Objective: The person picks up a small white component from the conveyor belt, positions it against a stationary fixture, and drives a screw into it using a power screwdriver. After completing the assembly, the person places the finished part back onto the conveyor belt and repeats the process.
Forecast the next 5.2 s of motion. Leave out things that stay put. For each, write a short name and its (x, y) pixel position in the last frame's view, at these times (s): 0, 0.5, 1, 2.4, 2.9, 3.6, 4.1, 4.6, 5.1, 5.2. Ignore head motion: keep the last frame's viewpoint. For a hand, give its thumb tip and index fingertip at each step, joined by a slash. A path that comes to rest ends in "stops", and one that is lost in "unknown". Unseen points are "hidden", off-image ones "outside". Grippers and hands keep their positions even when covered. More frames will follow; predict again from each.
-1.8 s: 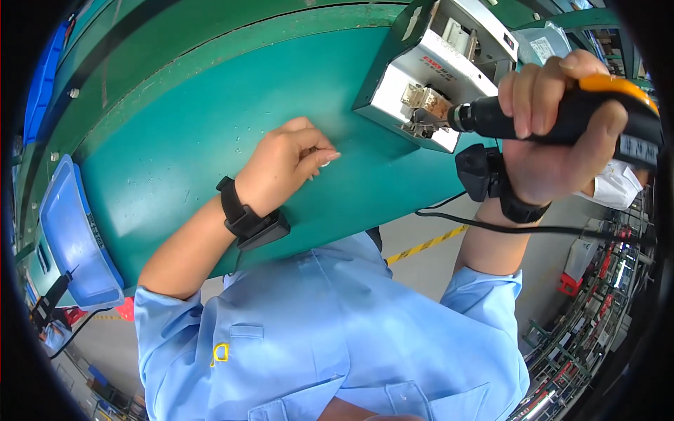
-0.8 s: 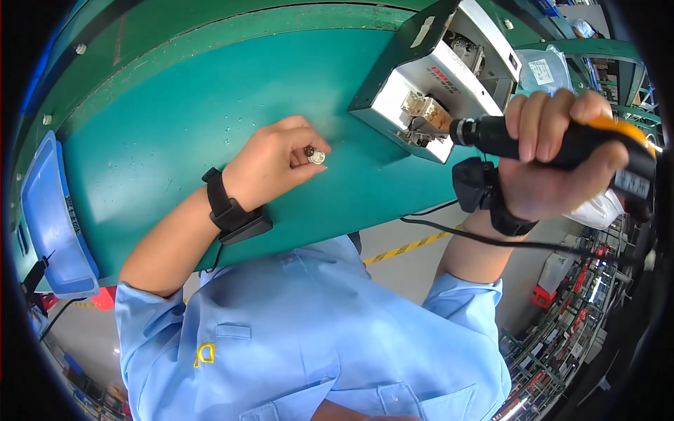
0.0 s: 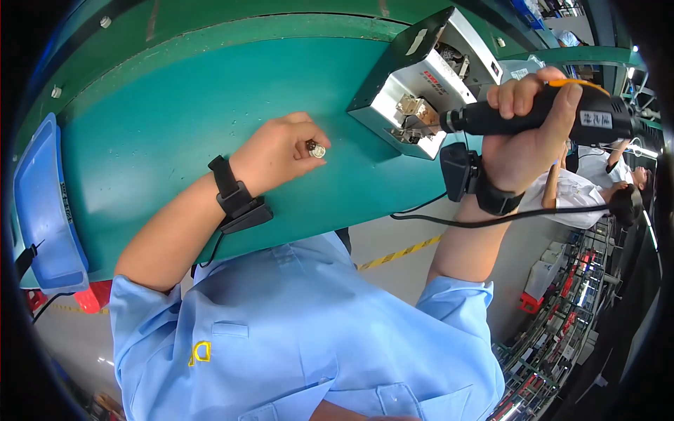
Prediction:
black and orange power screwdriver: (537, 116) (547, 149) (516, 215) (516, 202) (499, 224) (491, 208) (465, 181) (455, 162) (537, 240) (545, 238)
small white component: (316, 151) (322, 157) (324, 156) (331, 154) (327, 154) (321, 153) (329, 156) stops
left hand: (319, 162)/(325, 148) (323, 169)/(329, 155) (324, 169)/(330, 154) (340, 175)/(347, 148) (344, 180)/(345, 171) (335, 164)/(341, 142) (332, 165)/(334, 152) (333, 163)/(335, 150) outside outside
right hand: (581, 99)/(539, 70) (599, 145)/(563, 102) (539, 244)/(515, 185) (591, 272)/(562, 167) (569, 331)/(568, 210) (562, 287)/(541, 156) (530, 218)/(461, 113) (458, 172)/(411, 96) (572, 290)/(571, 222) (579, 284)/(575, 217)

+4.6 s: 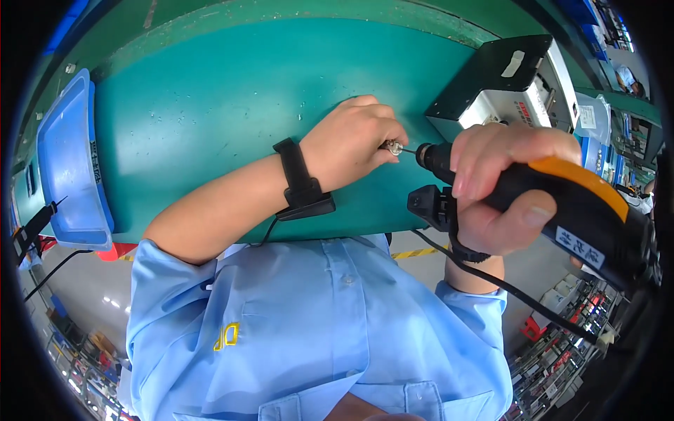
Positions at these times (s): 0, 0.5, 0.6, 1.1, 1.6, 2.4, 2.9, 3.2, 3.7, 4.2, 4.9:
black and orange power screwdriver: (542, 200) (575, 276) (581, 275) (601, 233) (601, 178) (554, 217) (559, 224) (584, 280) (602, 273) (610, 219) (572, 217)
small white component: (393, 147) (395, 152) (395, 152) (395, 152) (398, 151) (402, 150) (406, 153) (377, 56) hidden hidden hidden
small white component: outside outside outside outside outside outside outside outside outside (380, 152) (409, 153)
left hand: (393, 159)/(398, 146) outside outside (260, 80)/(267, 53) (383, 170)/(413, 156) (398, 161)/(412, 149) (403, 163)/(415, 153) (370, 59)/(376, 52) outside (380, 163)/(389, 152) (404, 166)/(415, 150)
right hand: (553, 217)/(506, 119) (591, 329)/(605, 266) (598, 325)/(609, 262) (620, 288)/(628, 210) (649, 189)/(619, 130) (590, 253)/(540, 143) (562, 238)/(520, 135) (595, 359)/(628, 284) (616, 348)/(643, 272) (641, 243)/(623, 165) (609, 276)/(587, 174)

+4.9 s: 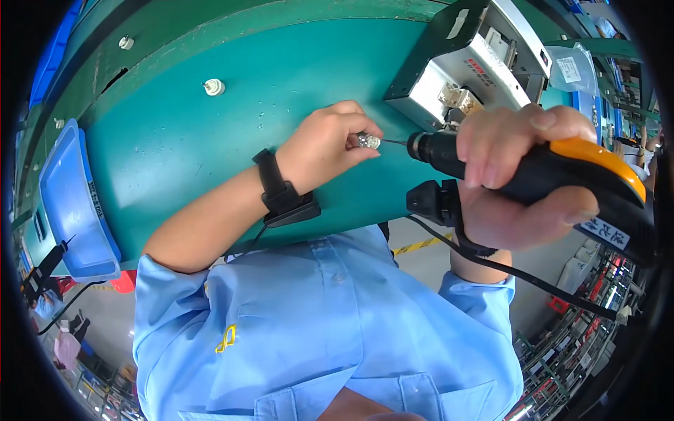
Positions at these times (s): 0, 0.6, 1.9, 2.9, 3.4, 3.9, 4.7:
black and orange power screwdriver: (537, 177) (497, 160) (554, 138) (523, 207) (528, 221) (522, 222) (492, 207)
small white component: (369, 141) hidden (376, 142) (361, 144) (363, 147) stops
right hand: (602, 245)/(547, 120) (532, 206)/(470, 103) (619, 138)/(563, 76) (578, 305)/(563, 175) (580, 331)/(582, 203) (579, 328)/(573, 190) (525, 275)/(494, 152)

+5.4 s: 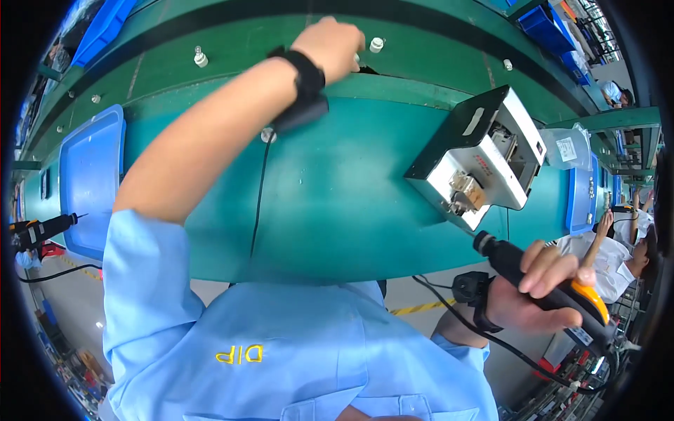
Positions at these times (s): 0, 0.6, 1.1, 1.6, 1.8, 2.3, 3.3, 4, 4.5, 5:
black and orange power screwdriver: (546, 289) (567, 259) (563, 202) (513, 225) (503, 232) (494, 227) (558, 205) (499, 248) (491, 255) (492, 264)
small white component: (355, 62) (326, 19) (326, 19) hidden hidden hidden hidden hidden hidden hidden
small white component: (376, 45) (370, 138) (377, 208) (393, 207) (395, 210) (398, 212) (393, 211) (400, 213) stops
left hand: (353, 60)/(353, 52) (377, 151)/(379, 140) (376, 219)/(386, 204) (391, 216)/(398, 203) (393, 218)/(401, 204) (396, 219)/(402, 209) (389, 215)/(400, 207) (393, 218)/(407, 207) stops
right hand: (570, 339)/(583, 270) (604, 310)/(605, 239) (613, 213)/(577, 161) (567, 256)/(526, 188) (550, 257)/(507, 189) (505, 224)/(477, 179) (614, 220)/(583, 165) (526, 301)/(501, 215) (506, 321)/(497, 229) (505, 336)/(501, 248)

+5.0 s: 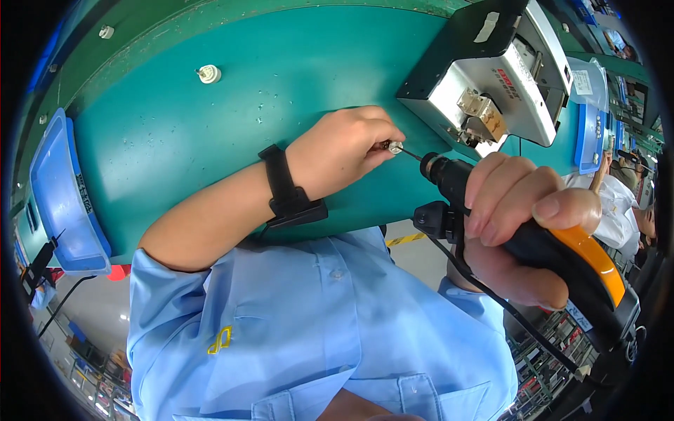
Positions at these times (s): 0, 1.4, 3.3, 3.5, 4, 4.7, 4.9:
black and orange power screwdriver: (532, 234) (582, 275) (584, 276) (597, 274) (607, 206) (544, 231) (536, 244)
small white component: (209, 74) hidden (290, 124) (347, 143) (358, 158) (361, 157) (364, 164)
left hand: (384, 154)/(401, 142) outside (290, 123)/(298, 103) (342, 154)/(353, 137) (355, 170)/(368, 154) (361, 146)/(367, 141) (364, 156)/(372, 147)
right hand: (539, 334)/(546, 212) (588, 341)/(612, 267) (607, 314)/(626, 243) (620, 320)/(639, 268) (643, 225)/(632, 172) (593, 303)/(583, 198) (584, 324)/(574, 225)

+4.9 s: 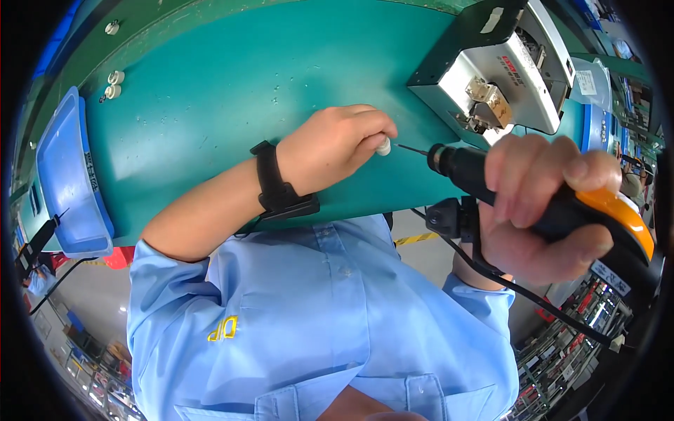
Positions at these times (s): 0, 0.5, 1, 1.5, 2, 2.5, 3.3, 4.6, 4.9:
black and orange power screwdriver: (548, 203) (542, 226) (532, 217) (526, 230) (517, 245) (521, 216) (574, 240) (607, 240) (616, 215)
small white component: (382, 146) (390, 152) (393, 145) (393, 147) (394, 148) (394, 149) (391, 129) stops
left hand: (382, 141)/(390, 132) (391, 163)/(399, 147) (397, 163)/(399, 145) (398, 164)/(400, 148) (398, 166)/(400, 149) (399, 167)/(402, 149) outside (115, 112)/(76, 115) (335, 145)/(362, 98)
right hand: (599, 285)/(581, 181) (586, 312)/(580, 212) (570, 287)/(555, 189) (549, 308)/(542, 201) (528, 319)/(531, 217) (540, 282)/(523, 186) (596, 281)/(598, 236) (637, 273)/(642, 210) (650, 251)/(646, 179)

